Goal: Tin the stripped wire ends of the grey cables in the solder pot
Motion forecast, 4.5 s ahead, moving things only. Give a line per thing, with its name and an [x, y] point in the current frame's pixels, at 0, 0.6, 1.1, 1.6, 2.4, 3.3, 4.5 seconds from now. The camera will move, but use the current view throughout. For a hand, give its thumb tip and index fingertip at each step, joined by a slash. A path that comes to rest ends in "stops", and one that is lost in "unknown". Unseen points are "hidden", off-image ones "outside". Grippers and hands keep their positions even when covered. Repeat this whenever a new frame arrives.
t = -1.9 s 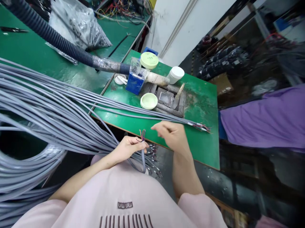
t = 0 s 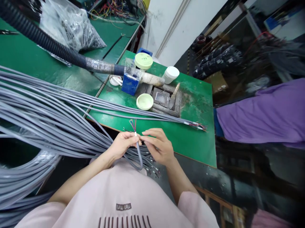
grey cable with stripped wire ends: [139, 152] [177, 121] [164, 110] [178, 100] [171, 100] [146, 147] [149, 142]
left hand: [140, 138]/[141, 139] [141, 146]/[144, 142] [135, 140]/[139, 134] [130, 132]/[134, 124] [132, 125]/[135, 118] [143, 139]/[143, 138] [143, 134]/[140, 136]
right hand: [147, 143]/[138, 140] [165, 109]/[160, 103] [153, 95]/[150, 97] [171, 87]/[168, 87] [175, 86]/[172, 88] [144, 146]/[142, 149] [144, 135]/[142, 137]

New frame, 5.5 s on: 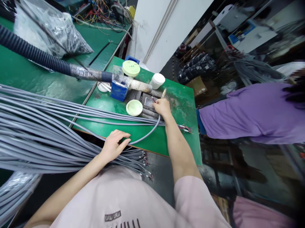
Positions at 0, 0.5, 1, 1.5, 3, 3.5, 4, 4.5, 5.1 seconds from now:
grey cable with stripped wire ends: [158, 123] [155, 154] [141, 153] [141, 151] [144, 152] [165, 126] [159, 120] [165, 127] [147, 157]
left hand: [130, 140]/[131, 138] [132, 141]/[132, 135] [136, 144]/[135, 143] [134, 141]/[132, 140] [138, 142]/[135, 143] [136, 142]/[137, 141] [134, 141]/[137, 140] [133, 141]/[135, 140] [140, 153]/[138, 143]
right hand: [155, 104]/[155, 107] [143, 135]/[141, 120] [131, 149]/[130, 130] [138, 143]/[137, 146] [140, 139]/[139, 141] [158, 106]/[158, 108] [154, 104]/[154, 106] [155, 108]/[156, 108] [141, 144]/[141, 132]

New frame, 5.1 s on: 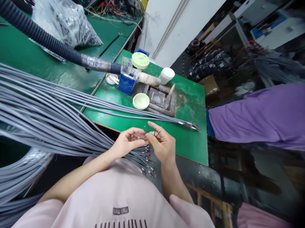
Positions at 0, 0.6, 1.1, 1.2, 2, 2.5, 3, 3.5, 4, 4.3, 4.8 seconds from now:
grey cable with stripped wire ends: [152, 147] [149, 147] [147, 148] [147, 148] [149, 150] stops
left hand: [146, 143]/[144, 133] [146, 141]/[142, 136] [145, 139]/[141, 136] [145, 139]/[140, 136] [143, 137]/[139, 137] [144, 137]/[140, 138] [140, 131]/[138, 134] [140, 131]/[138, 134] [141, 139]/[142, 138] [140, 137]/[142, 137] [139, 137]/[139, 136]
right hand: [146, 134]/[147, 123] [145, 134]/[146, 122] [144, 133]/[145, 122] [144, 133]/[145, 122] [144, 136]/[144, 137] [146, 132]/[146, 134] [145, 133]/[145, 135] [145, 133]/[145, 136] [147, 131]/[144, 136] [143, 132]/[142, 141] [144, 136]/[144, 137]

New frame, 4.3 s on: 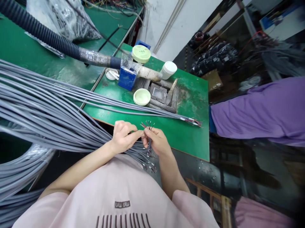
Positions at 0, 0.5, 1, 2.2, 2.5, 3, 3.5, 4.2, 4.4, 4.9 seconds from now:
grey cable with stripped wire ends: [150, 147] [148, 147] [156, 120] [163, 111] [162, 111] [170, 128] [163, 162] hidden hidden hidden
grey cable with stripped wire ends: [129, 113] [129, 113] [129, 113] [129, 113] [129, 113] [129, 113] [129, 113] [204, 148] [167, 150] [152, 158]
left hand: [141, 133]/[143, 133] [140, 133]/[140, 132] [136, 126]/[132, 116] [135, 124]/[133, 116] [135, 124]/[133, 116] [135, 124]/[133, 116] [140, 119]/[139, 113] [142, 144]/[140, 143] [149, 149]/[150, 142] [149, 140]/[145, 140]
right hand: [144, 128]/[143, 137] [145, 132]/[145, 132] [150, 98]/[153, 102] [164, 93]/[165, 97] [163, 94]/[164, 97] [176, 110]/[177, 113] [180, 154]/[182, 160] [218, 144]/[207, 140] [164, 152]/[159, 150] [147, 147]/[143, 152]

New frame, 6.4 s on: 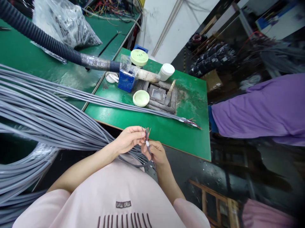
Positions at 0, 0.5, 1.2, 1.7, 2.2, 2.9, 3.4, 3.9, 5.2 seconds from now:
grey cable with stripped wire ends: [150, 153] [150, 151] [150, 150] [149, 150] [150, 149] [154, 139] [160, 125] [160, 124] [164, 123]
left hand: [147, 134]/[144, 136] [145, 132]/[142, 134] [144, 133]/[141, 132] [144, 135]/[143, 133] [144, 131]/[141, 132] [144, 130]/[141, 131] [134, 125]/[135, 124] stops
right hand: [150, 146]/[143, 152] [150, 145]/[144, 150] [149, 144]/[143, 149] [147, 144]/[142, 150] [148, 142]/[143, 147] [148, 131]/[144, 134] [144, 95]/[146, 101] [144, 95]/[146, 100] [152, 94]/[153, 99]

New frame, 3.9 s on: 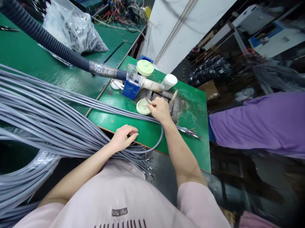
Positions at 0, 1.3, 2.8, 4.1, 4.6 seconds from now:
grey cable with stripped wire ends: [162, 132] [166, 132] [168, 127] [141, 151] [145, 152]
left hand: [137, 134]/[139, 134] [137, 133]/[138, 133] [137, 133]/[138, 133] [134, 131]/[136, 137] [143, 145]/[146, 145]
right hand: [149, 104]/[150, 109] [157, 104]/[157, 108] [164, 104]/[164, 107] [138, 148]/[134, 152] [145, 146]/[145, 151]

